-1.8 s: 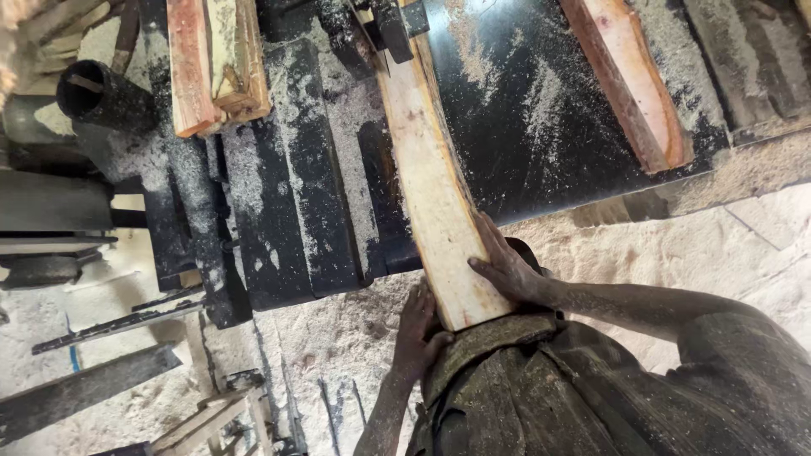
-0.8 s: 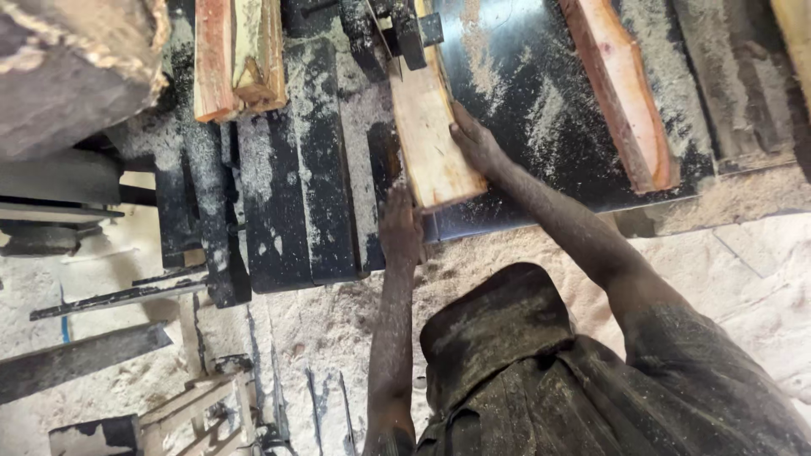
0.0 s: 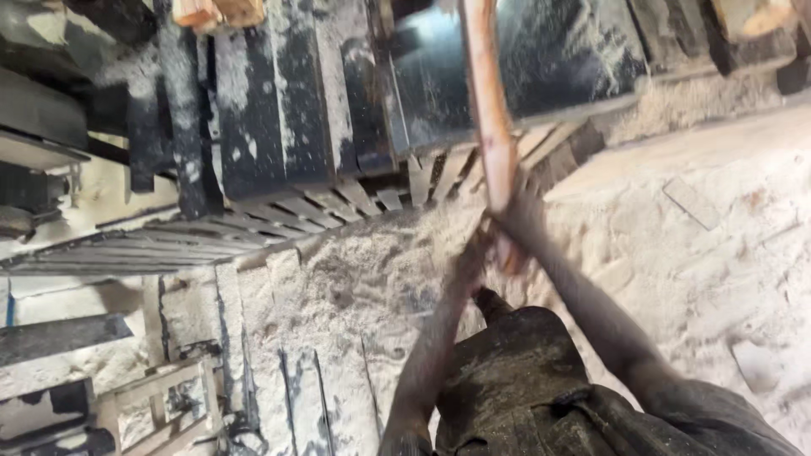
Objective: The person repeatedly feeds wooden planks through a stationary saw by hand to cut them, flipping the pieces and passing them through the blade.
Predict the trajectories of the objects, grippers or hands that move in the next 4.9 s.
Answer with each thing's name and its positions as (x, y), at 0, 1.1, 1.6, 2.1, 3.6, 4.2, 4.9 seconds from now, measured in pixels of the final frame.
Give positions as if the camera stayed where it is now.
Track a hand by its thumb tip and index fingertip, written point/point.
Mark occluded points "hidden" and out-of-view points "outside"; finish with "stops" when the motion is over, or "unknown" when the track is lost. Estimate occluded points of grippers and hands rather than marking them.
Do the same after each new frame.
reddish bark-edged plank: (492, 120) (386, 209) (399, 184) (406, 154) (406, 93) (529, 68) (529, 68)
thin pale yellow board: hidden hidden (548, 80) (548, 80) (548, 80) (480, 102) (399, 289)
left hand: (491, 228)/(484, 214) (436, 381)/(429, 343) (438, 350)/(429, 323) (439, 308)/(430, 274) (438, 149)/(386, 107) (464, 182)/(427, 162) outside/(444, 408)
right hand: (486, 209)/(523, 163) (391, 294)/(424, 231) (392, 262)/(423, 208) (403, 237)/(437, 186) (404, 107)/(432, 62) (472, 168)/(500, 127) (417, 417)/(433, 351)

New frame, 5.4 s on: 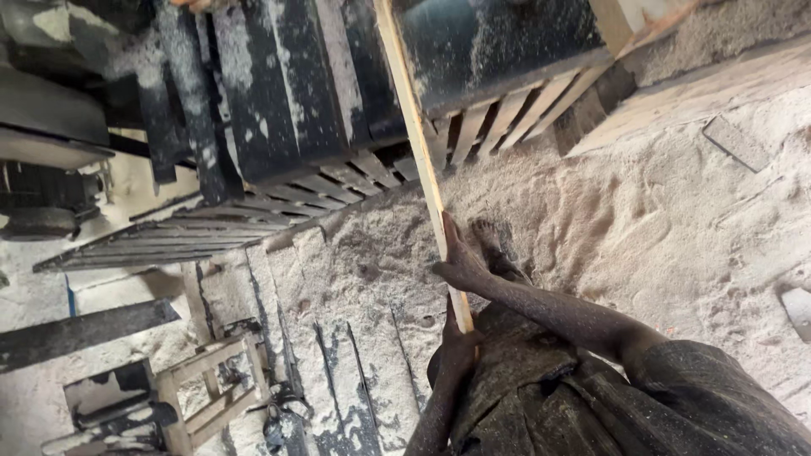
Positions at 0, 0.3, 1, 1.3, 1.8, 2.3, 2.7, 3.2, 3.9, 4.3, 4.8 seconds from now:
reddish bark-edged plank: (568, 4) (568, 4) (568, 4) outside (484, 86) (437, 207) (418, 161) (426, 138) (428, 104) (418, 71) (417, 42)
thin pale yellow board: (424, 165) (421, 65) outside outside outside stops
left hand: (481, 337)/(452, 289) (464, 265)/(442, 222) (435, 127)/(411, 91) (435, 78)/(409, 38) (480, 180)/(478, 162) (490, 366)/(479, 332) (463, 318)/(451, 285) (463, 305)/(452, 269) (462, 233)/(451, 207) (474, 190)/(420, 149) (456, 137)/(413, 101)
right hand: (436, 265)/(448, 208) (418, 191)/(439, 147) (398, 49)/(422, 19) outside (478, 168)/(514, 123) (448, 323)/(471, 261) (417, 259)/(436, 198) (419, 244)/(442, 186) (418, 171)/(447, 125) (418, 138)/(443, 89) (413, 98)/(438, 53)

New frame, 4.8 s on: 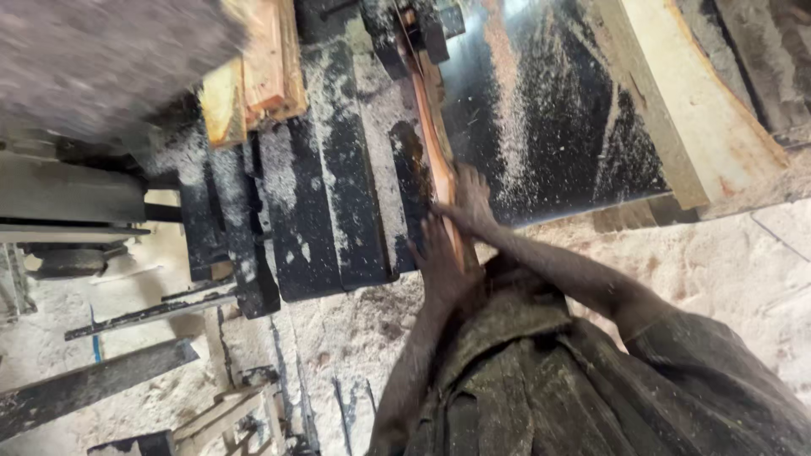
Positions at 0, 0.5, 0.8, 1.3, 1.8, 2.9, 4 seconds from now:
wide pale plank with flared end: (691, 101) (691, 101) (615, 78) (504, 255) (461, 342) (436, 301) (443, 230)
reddish bark-edged plank: (437, 146) (422, 138) (419, 107) hidden hidden hidden hidden
left hand: (483, 258)/(437, 221) (451, 185)/(402, 142) (449, 170)/(399, 144) (529, 364)/(501, 331) outside outside/(474, 433) (474, 390)/(469, 345)
right hand: (437, 215)/(461, 167) (536, 106)/(583, 54) (588, 122)/(655, 53) (495, 353)/(536, 296) outside/(506, 393) (452, 423)/(484, 343) (460, 333)/(487, 276)

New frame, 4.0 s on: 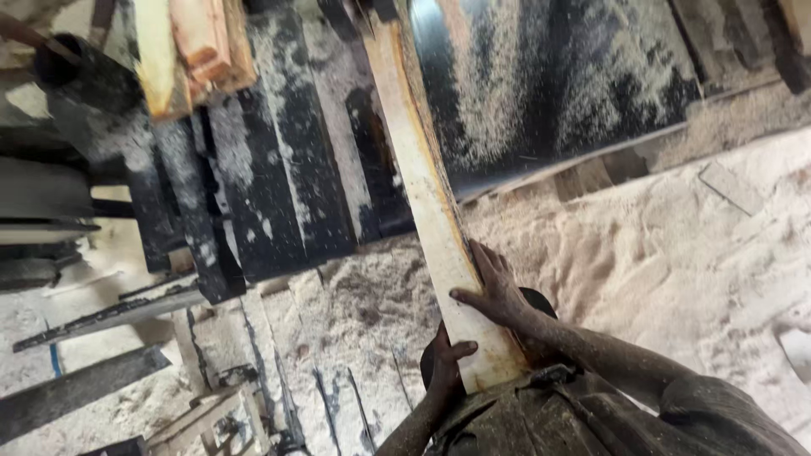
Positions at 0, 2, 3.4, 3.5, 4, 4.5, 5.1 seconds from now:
wide pale plank with flared end: (431, 196) (462, 41) hidden hidden hidden (550, 108) (550, 108)
curved pale plank with yellow edge: hidden hidden (479, 304) (468, 330) (413, 326) (389, 262) (383, 219)
left hand: (471, 347)/(462, 308) (467, 180)/(440, 164) (483, 393)/(457, 356) (490, 432)/(458, 388) outside/(437, 421) (441, 432)/(407, 373) (430, 387)/(398, 336)

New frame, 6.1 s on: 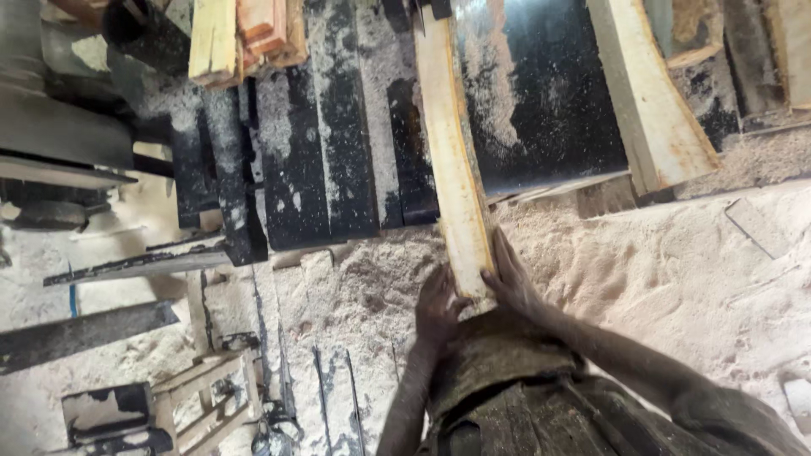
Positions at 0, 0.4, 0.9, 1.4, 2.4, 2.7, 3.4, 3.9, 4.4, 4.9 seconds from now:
wide pale plank with flared end: (646, 89) (646, 89) (646, 89) (630, 64) (452, 356) (437, 352) (427, 279) (429, 252) (436, 213) (436, 182)
curved pale plank with yellow edge: (452, 158) (448, 159) (442, 132) (438, 90) hidden hidden (603, 74) stops
left hand: (471, 299)/(454, 270) (461, 289)/(450, 268) (454, 224)/(439, 204) (435, 142)/(425, 125) outside outside (456, 440)/(458, 396) (458, 402)/(460, 363) (459, 359)/(459, 321) (459, 312)/(459, 283)
right hand: (484, 267)/(499, 226) (478, 280)/(489, 247) (480, 195)/(486, 167) (551, 82)/(607, 19) (448, 445)/(482, 369) (428, 427)/(463, 349) (416, 359)/(456, 291) (420, 325)/(457, 259) (426, 285)/(460, 224) (423, 241)/(462, 184)

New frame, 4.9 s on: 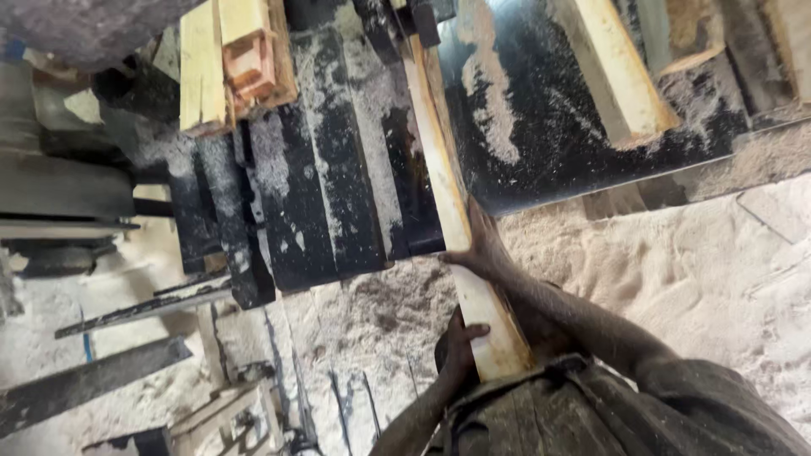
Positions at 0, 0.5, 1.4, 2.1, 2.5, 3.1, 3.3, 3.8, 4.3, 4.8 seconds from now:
wide pale plank with flared end: (450, 203) (455, 189) (451, 119) (549, 65) stops
curved pale plank with yellow edge: (615, 70) (615, 70) (615, 70) (517, 140) (454, 265) (444, 221) (449, 211) (441, 185) (426, 163) (442, 171)
left hand: (486, 333)/(482, 301) (482, 337)/(457, 288) (445, 221)/(433, 201) (476, 215)/(462, 192) (514, 439)/(496, 393) (488, 387)/(473, 348) (490, 376)/(476, 330) (484, 322)/(475, 293) (466, 288)/(452, 252) (460, 302)/(450, 281)
right hand: (442, 263)/(476, 201) (462, 284)/(485, 212) (465, 144)/(474, 96) (507, 220)/(541, 164) (471, 412)/(494, 336) (445, 361)/(475, 285) (449, 343)/(477, 271) (446, 299)/(472, 229) (430, 255)/(457, 192) (477, 278)/(482, 243)

